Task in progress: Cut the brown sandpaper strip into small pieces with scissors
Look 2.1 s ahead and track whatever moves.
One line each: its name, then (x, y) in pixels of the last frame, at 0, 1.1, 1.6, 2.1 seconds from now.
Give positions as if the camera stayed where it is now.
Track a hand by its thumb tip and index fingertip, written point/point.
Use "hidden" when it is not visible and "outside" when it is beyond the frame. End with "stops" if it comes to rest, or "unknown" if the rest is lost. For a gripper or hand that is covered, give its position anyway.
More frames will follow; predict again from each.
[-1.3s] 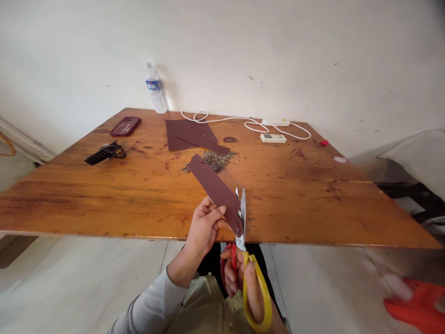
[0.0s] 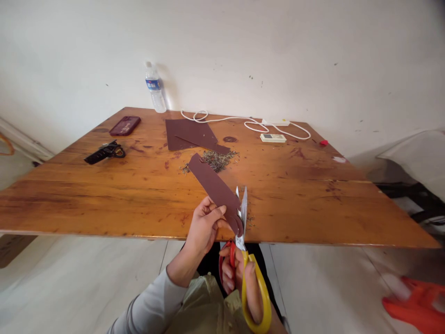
right hand: (249, 259)/(220, 258) (250, 255)/(233, 271) (251, 257)/(221, 258) (254, 257)/(221, 258)

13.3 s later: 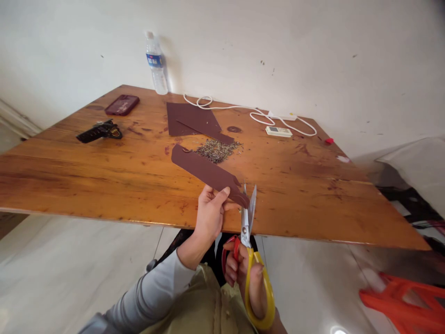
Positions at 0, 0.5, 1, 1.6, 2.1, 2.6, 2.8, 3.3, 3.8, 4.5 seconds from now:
brown sandpaper strip: (210, 173) (210, 173) (211, 171) (209, 167) (213, 167) (216, 168) (219, 168) (224, 165) (227, 165) (233, 166)
large scissors with yellow and red handles: (247, 250) (248, 251) (252, 254) (260, 255) (263, 257) (267, 253) (268, 253) (277, 255) (281, 252) (289, 248)
left hand: (235, 187)/(225, 188) (236, 187)/(226, 188) (237, 188)/(228, 189) (237, 189)/(230, 193) (240, 191)/(235, 194) (245, 190)/(237, 192) (244, 189)/(235, 191) (249, 192)/(244, 189) (248, 193)/(244, 191) (246, 196)/(245, 194)
right hand: (261, 263)/(224, 250) (264, 268)/(227, 254) (263, 269)/(232, 259) (268, 273)/(241, 265) (274, 274)/(246, 271) (280, 271)/(253, 269) (281, 268)/(254, 266) (292, 266)/(266, 275) (294, 261)/(276, 275) (283, 257)/(289, 268)

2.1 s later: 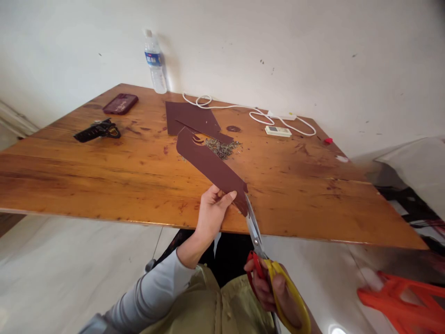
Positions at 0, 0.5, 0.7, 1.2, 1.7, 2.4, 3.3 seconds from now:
brown sandpaper strip: (212, 167) (215, 168) (218, 168) (223, 164) (226, 165) (232, 166) (237, 170)
large scissors with yellow and red handles: (262, 257) (266, 253) (267, 252) (276, 255) (281, 252) (288, 247) (293, 246)
left hand: (239, 191)/(234, 193) (244, 190)/(236, 192) (243, 188)/(234, 191) (249, 191)/(243, 189) (248, 193)/(243, 190) (246, 196)/(244, 194) (246, 201)/(241, 203)
right hand: (274, 274)/(245, 271) (279, 271)/(252, 269) (281, 268)/(253, 266) (291, 266)/(265, 275) (293, 260)/(275, 275) (282, 256)/(288, 267) (288, 260)/(302, 261)

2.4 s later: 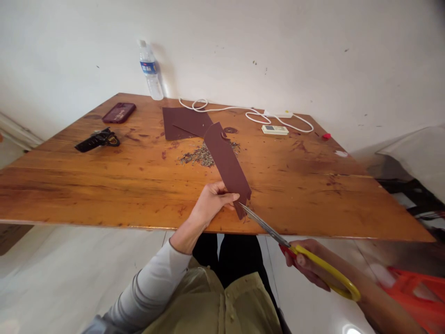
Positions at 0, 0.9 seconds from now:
left hand: (243, 196)/(241, 194) (244, 201)/(239, 203)
right hand: (283, 255)/(290, 266) (289, 259)/(304, 259)

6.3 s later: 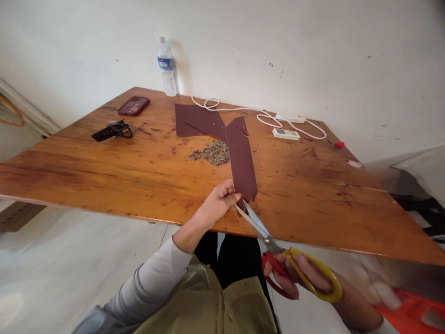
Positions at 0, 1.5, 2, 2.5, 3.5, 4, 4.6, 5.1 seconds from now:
brown sandpaper strip: (241, 162) (248, 167) (243, 166) (250, 167) (248, 169) (244, 168) (250, 168) (254, 173)
left hand: (246, 198)/(243, 194) (248, 195)/(242, 199) (244, 193)/(242, 197) (247, 197)/(247, 200) (246, 195)/(246, 199) (245, 192)/(239, 198) (249, 189)/(241, 200) (251, 185)/(241, 204)
right hand: (294, 252)/(266, 279) (288, 252)/(269, 271) (292, 250)/(265, 275) (295, 252)/(263, 269) (294, 253)/(269, 269) unknown

